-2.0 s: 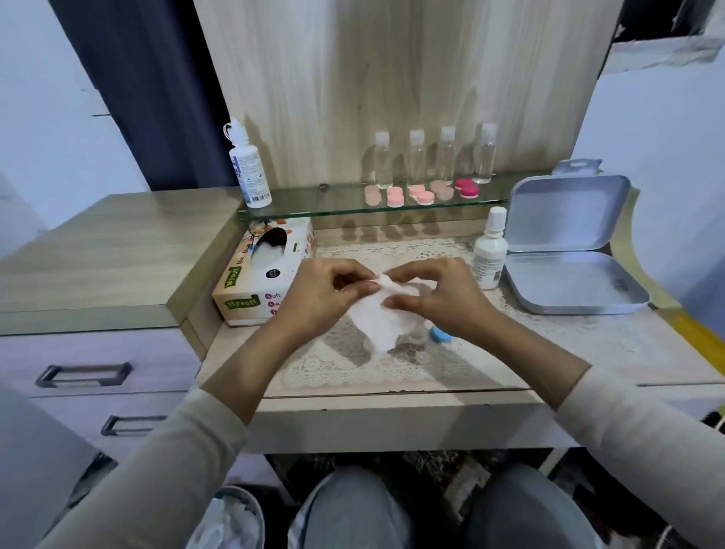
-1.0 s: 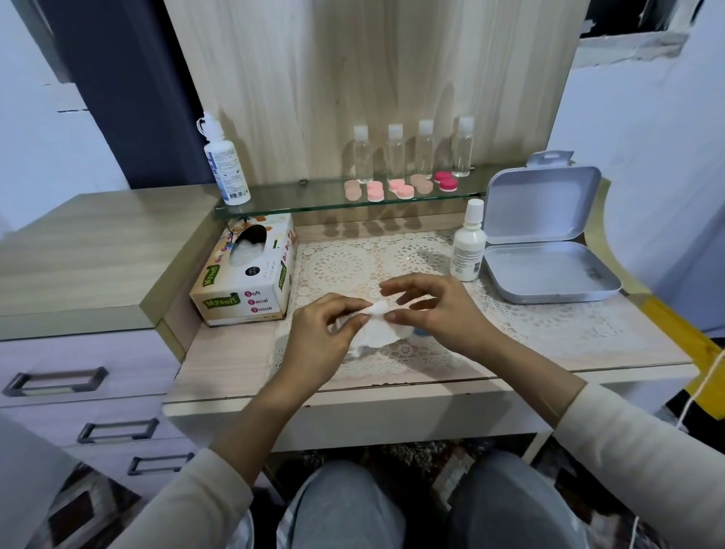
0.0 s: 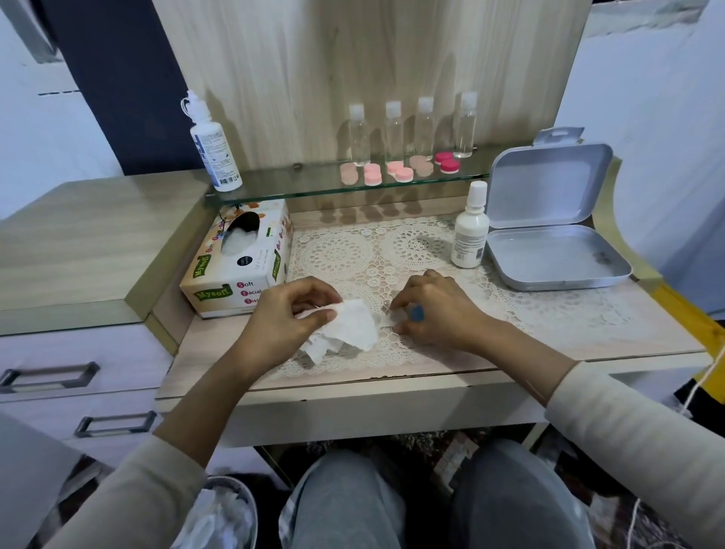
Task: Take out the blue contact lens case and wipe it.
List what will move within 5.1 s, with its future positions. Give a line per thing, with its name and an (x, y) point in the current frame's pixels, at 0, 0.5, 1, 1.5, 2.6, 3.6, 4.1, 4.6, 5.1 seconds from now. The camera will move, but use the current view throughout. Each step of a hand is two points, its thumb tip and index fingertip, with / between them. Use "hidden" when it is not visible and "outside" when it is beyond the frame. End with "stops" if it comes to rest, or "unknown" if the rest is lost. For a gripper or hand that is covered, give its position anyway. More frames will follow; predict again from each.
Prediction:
white tissue: (343, 327) (344, 307) (361, 314) (372, 318) (372, 326) (370, 328) (373, 332) (350, 315) (374, 321)
clear contact lens case base: (397, 316) (401, 299) (396, 308) (399, 315) (393, 324) (393, 325) (394, 327) (391, 320) (398, 314)
left hand: (333, 312)/(342, 303) (328, 294)/(335, 290) (365, 308)/(373, 296) (388, 328)/(384, 304) (360, 322)/(370, 314) (362, 322)/(375, 317) (367, 326)/(376, 323) (362, 310)/(369, 292) (381, 312)/(385, 306)
right hand: (391, 320)/(384, 299) (411, 306)/(407, 284) (399, 314)/(395, 289) (407, 330)/(402, 308) (404, 333)/(400, 311) (401, 328)/(401, 311) (408, 334)/(401, 313) (404, 333)/(403, 311) (399, 313)/(394, 300)

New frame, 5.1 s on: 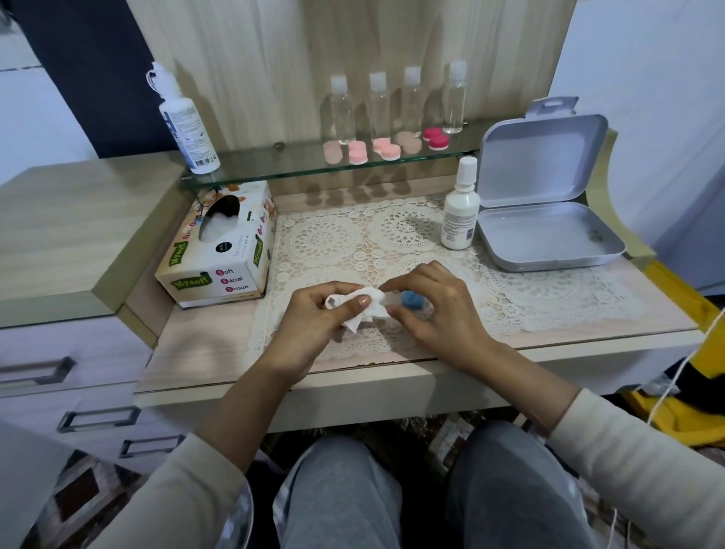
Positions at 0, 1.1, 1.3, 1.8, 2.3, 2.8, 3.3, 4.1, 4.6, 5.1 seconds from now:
white tissue: (360, 307) (449, 275) (425, 297) (407, 305) (398, 302) (401, 308) (401, 306) (399, 297) (397, 295) (391, 293)
clear contact lens case base: (385, 299) (371, 292) (383, 302) (379, 303) (379, 305) (379, 305) (378, 304) (375, 299) (377, 290) (373, 289)
left hand: (367, 298)/(372, 291) (374, 303)/(366, 275) (386, 317)/(378, 294) (383, 315)/(373, 296) (378, 315)/(373, 298) (378, 313)/(374, 299) (378, 313)/(373, 299) (372, 302)/(372, 287) (379, 295)/(382, 281) (371, 290)/(375, 286)
right hand: (386, 298)/(381, 285) (438, 269)/(428, 251) (404, 290)/(403, 275) (396, 305)/(395, 294) (394, 317)/(397, 303) (398, 307)/(401, 301) (404, 309)/(398, 297) (414, 290)/(411, 300) (390, 280)/(395, 272) (394, 301)/(392, 279)

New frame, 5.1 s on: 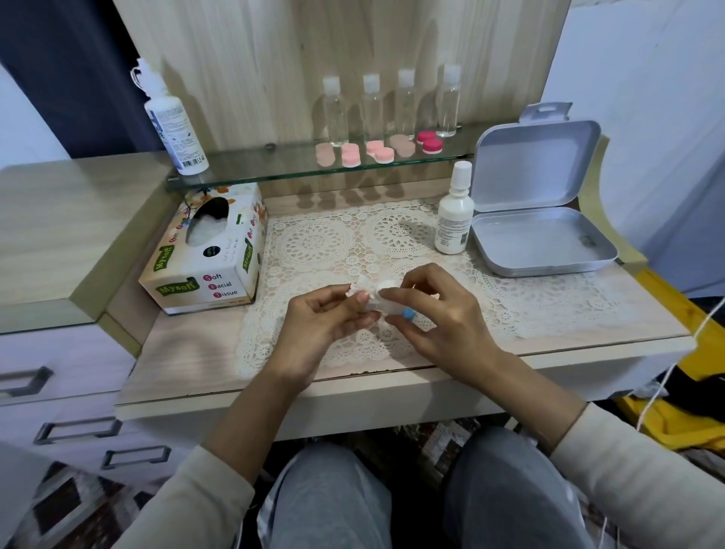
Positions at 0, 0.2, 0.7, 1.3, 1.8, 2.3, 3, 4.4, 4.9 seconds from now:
white tissue: (385, 299) (378, 293) (379, 299) (381, 300) (369, 321) (373, 327) (358, 319) (362, 331) (366, 324)
clear contact lens case base: (367, 295) (369, 301) (376, 302) (385, 299) (395, 284) (379, 302) (383, 296) stops
left hand: (364, 297)/(368, 292) (362, 294)/(365, 288) (381, 297)/(376, 292) (359, 286)/(369, 292) (358, 317)/(359, 299) (369, 315)/(368, 291) (363, 295)/(362, 289) (388, 305)/(373, 289) (366, 304)/(363, 292)
right hand: (388, 308)/(386, 285) (393, 302)/(389, 294) (385, 308)/(387, 300) (386, 309)/(388, 282) (404, 300)/(406, 275) (397, 307)/(387, 284) (392, 305)/(390, 280) (388, 304)/(391, 282) (387, 303)/(392, 280)

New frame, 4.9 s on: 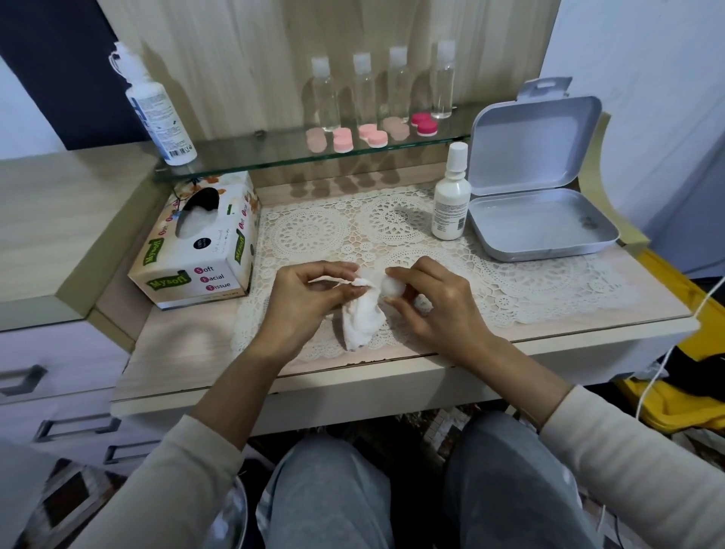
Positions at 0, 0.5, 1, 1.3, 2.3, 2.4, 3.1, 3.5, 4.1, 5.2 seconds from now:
white tissue: (361, 314) (366, 305) (367, 319) (368, 308) (403, 297) (401, 297) (396, 300) (382, 301) (379, 299) (407, 313)
clear contact lens case base: (383, 284) (384, 287) (380, 283) (363, 276) (362, 292) (360, 294) (355, 296) (354, 298) (350, 296) (366, 304)
left hand: (361, 293)/(358, 280) (368, 280)/(363, 276) (376, 296)/(375, 268) (371, 284)/(365, 253) (354, 291)/(358, 274) (355, 293)/(360, 279) (352, 294)/(356, 285) (353, 293)/(359, 286) (348, 292)/(353, 283) (367, 315)/(366, 284)
right hand: (383, 292)/(388, 268) (387, 294)/(385, 273) (387, 289)/(384, 264) (360, 300)/(385, 292) (383, 295)/(382, 280) (380, 295)/(378, 273) (374, 290)/(386, 290) (360, 298)/(386, 291) (358, 298)/(379, 288) (387, 303)/(384, 283)

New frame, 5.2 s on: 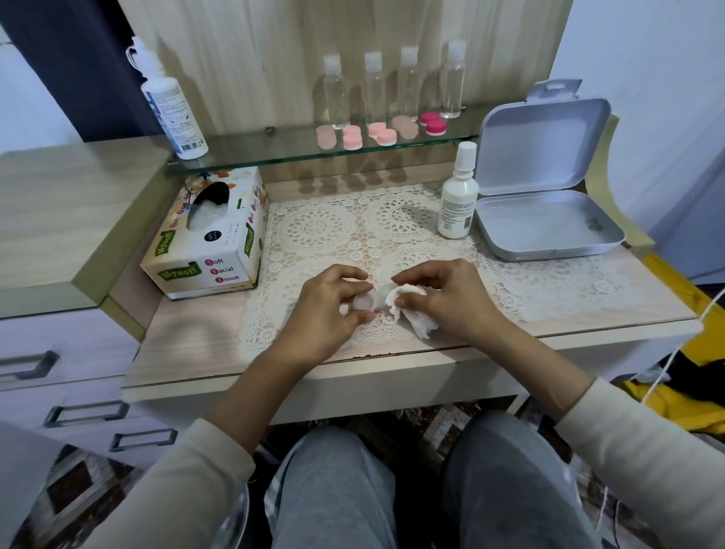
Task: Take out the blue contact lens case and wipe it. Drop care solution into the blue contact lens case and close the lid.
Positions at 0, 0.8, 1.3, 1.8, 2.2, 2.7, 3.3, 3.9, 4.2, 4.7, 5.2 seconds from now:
white tissue: (413, 309) (416, 310) (222, 454) (174, 522) (159, 520) (165, 519) outside hidden hidden hidden hidden
left hand: (373, 310)/(373, 280) (354, 306)/(354, 281) (138, 462)/(136, 437) outside outside outside outside (251, 368)/(256, 337) (337, 325)/(326, 288) (377, 303)/(371, 281) (378, 298)/(373, 279)
right hand: (394, 299)/(391, 279) (408, 308)/(412, 299) (222, 444)/(199, 427) (164, 510)/(160, 510) (153, 503)/(155, 497) (163, 503)/(166, 498) outside/(133, 526) (280, 391)/(269, 364) (403, 288)/(395, 269) (471, 215)/(488, 199) (442, 211)/(468, 200)

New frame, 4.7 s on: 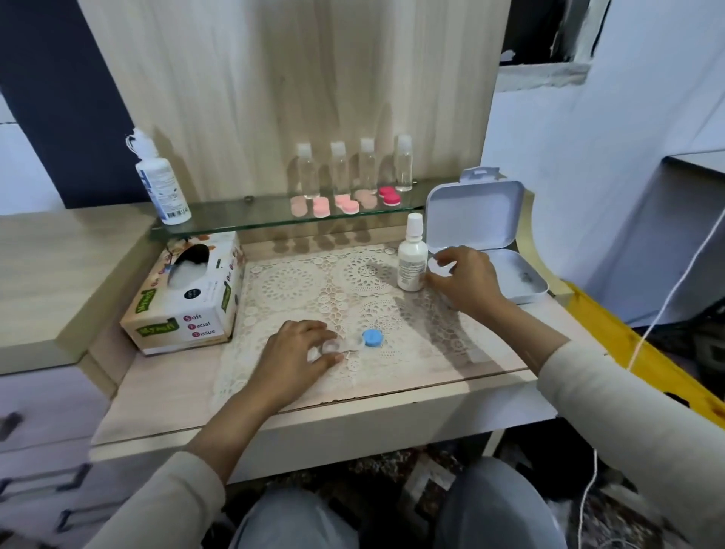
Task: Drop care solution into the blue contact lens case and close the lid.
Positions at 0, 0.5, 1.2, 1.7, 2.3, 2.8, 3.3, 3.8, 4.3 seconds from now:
small white dropper bottle: (412, 260) (413, 260) (404, 293) (412, 303) (405, 301) (388, 290) (385, 298) (367, 313) (365, 316)
white dropper bottle cap: (415, 225) (415, 225) (415, 225) (414, 256) (326, 268) (269, 341) hidden hidden hidden
left hand: (343, 351)/(339, 332) (343, 346)/(340, 329) (361, 293)/(365, 257) (427, 263)/(431, 248) (344, 271)/(337, 256) (280, 347)/(284, 326) (333, 359)/(321, 340) (338, 347)/(329, 334) (336, 349)/(328, 337)
right hand: (422, 272)/(436, 258) (399, 268)/(421, 258) (391, 299)/(407, 279) (402, 316)/(413, 286) (393, 314)/(404, 288) (383, 312)/(388, 278) (394, 320)/(379, 282) (395, 314)/(364, 290) (393, 314)/(359, 295)

